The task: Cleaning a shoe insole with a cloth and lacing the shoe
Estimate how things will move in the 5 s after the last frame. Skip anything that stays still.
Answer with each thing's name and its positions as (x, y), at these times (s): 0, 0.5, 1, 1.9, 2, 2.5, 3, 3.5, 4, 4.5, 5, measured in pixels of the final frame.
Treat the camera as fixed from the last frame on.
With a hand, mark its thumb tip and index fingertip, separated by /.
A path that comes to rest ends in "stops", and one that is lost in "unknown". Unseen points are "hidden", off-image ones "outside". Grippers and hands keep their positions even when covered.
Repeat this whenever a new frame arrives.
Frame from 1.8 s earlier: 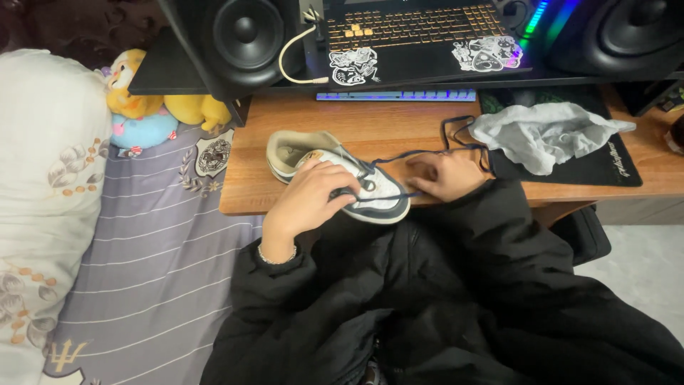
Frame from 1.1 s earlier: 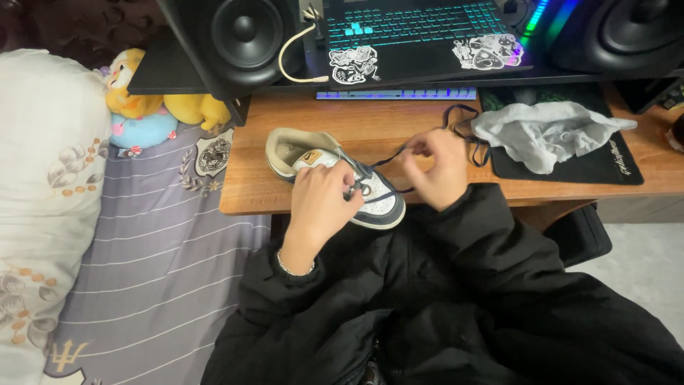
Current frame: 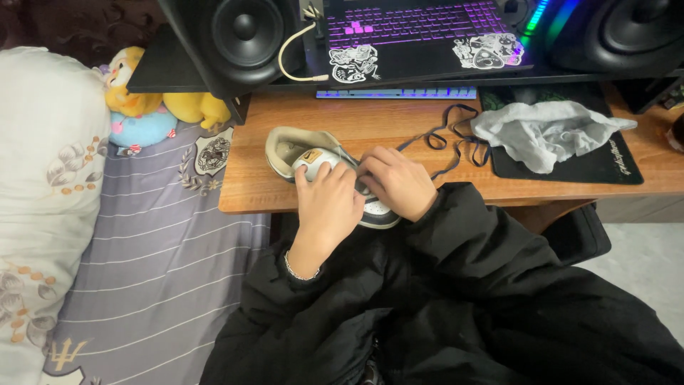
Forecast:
navy shoelace: (433, 141) (431, 141) (431, 141) (431, 140) (431, 140) (432, 140) (431, 141) (424, 146) (423, 147) (422, 146) (414, 149)
left hand: (351, 195)/(350, 189) (352, 165)/(346, 174) (358, 170)/(358, 166) (364, 172)/(365, 168) (362, 170)/(363, 163) (357, 163)/(345, 158) (338, 149)/(324, 151) (343, 145)/(318, 158) (360, 157)/(345, 145) (353, 160)/(350, 160) (325, 137)/(323, 143)
right hand: (363, 179)/(365, 176) (360, 173)/(362, 170) (362, 172)/(363, 169) (361, 174)/(363, 173) (361, 174)/(364, 172) (347, 210)/(361, 148) (341, 213)/(356, 153) (344, 175)/(346, 164) (349, 168)/(351, 176) (348, 170)/(352, 171) (335, 188)/(343, 154)

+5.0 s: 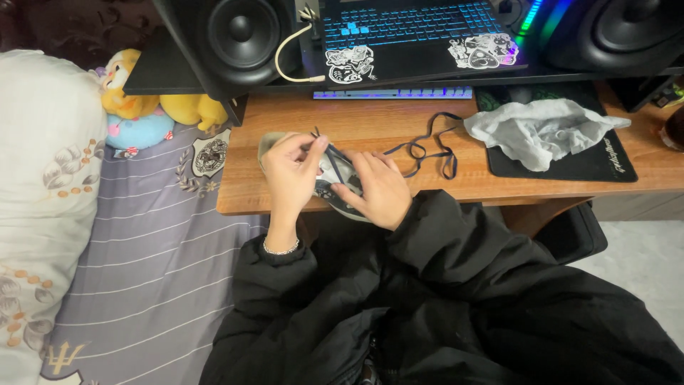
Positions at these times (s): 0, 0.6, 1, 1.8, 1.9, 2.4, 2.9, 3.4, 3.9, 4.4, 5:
navy shoelace: (413, 150) (408, 150) (407, 151) (404, 151) (402, 153) (400, 152) (395, 150) (392, 152) (368, 155) (363, 157) (358, 159)
left hand: (324, 138)/(322, 144) (331, 138)/(327, 145) (348, 160)/(340, 155) (328, 139)/(328, 136) (322, 133)/(322, 130) (350, 160)/(346, 155) (333, 137)/(336, 133) (353, 158)/(351, 149) (319, 127)/(321, 122) (357, 160)/(350, 157) (342, 154)/(348, 146)
right hand: (333, 189)/(342, 155) (336, 177)/(344, 170) (346, 162)/(344, 169) (334, 171)/(344, 157) (334, 172)/(345, 157) (350, 162)/(350, 164) (339, 172)/(346, 159) (350, 163)/(351, 163) (340, 171)/(347, 163) (355, 161)/(354, 161) (347, 162)/(352, 163)

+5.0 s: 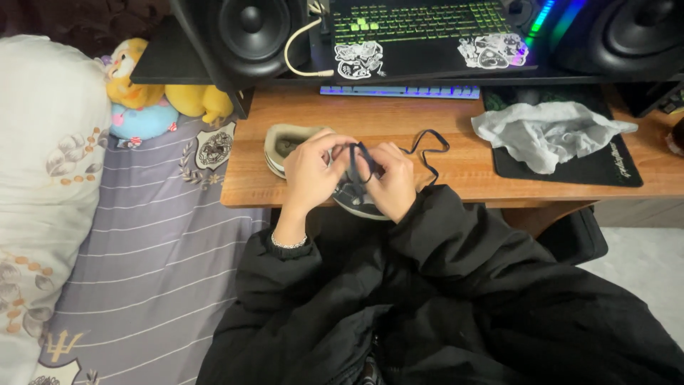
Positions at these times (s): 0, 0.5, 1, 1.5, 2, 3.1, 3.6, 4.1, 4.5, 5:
navy shoelace: (366, 155) (352, 151) (356, 158) (350, 157) (344, 155) (338, 160) (345, 159) stops

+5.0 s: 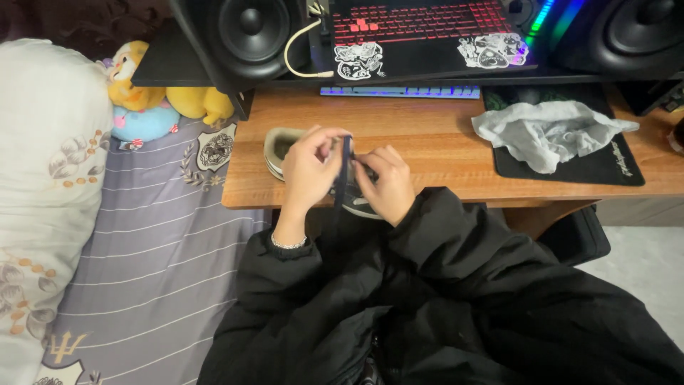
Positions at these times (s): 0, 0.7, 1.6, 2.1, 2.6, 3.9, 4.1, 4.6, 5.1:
left hand: (346, 142)/(349, 136) (342, 134)/(343, 129) (346, 139)/(349, 136) (338, 142)/(340, 141) (323, 135)/(333, 134) (334, 143)/(336, 147) stops
right hand: (355, 162)/(355, 161) (352, 163)/(354, 161) (390, 153)/(386, 145) (372, 159)/(369, 156) (378, 156)/(372, 150) (366, 170)/(370, 162) (369, 164)/(369, 153) (364, 174)/(372, 172) (365, 187)/(368, 176)

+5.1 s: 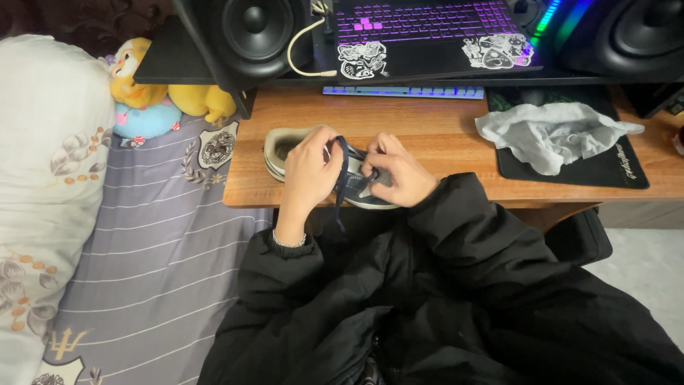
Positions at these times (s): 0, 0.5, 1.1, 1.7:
left hand: (338, 143)/(340, 147) (352, 155)/(356, 152) (349, 153)/(354, 156) (345, 149)/(342, 159)
right hand: (368, 187)/(371, 176) (370, 173)/(371, 161) (377, 160)/(374, 153) (376, 161)/(373, 160)

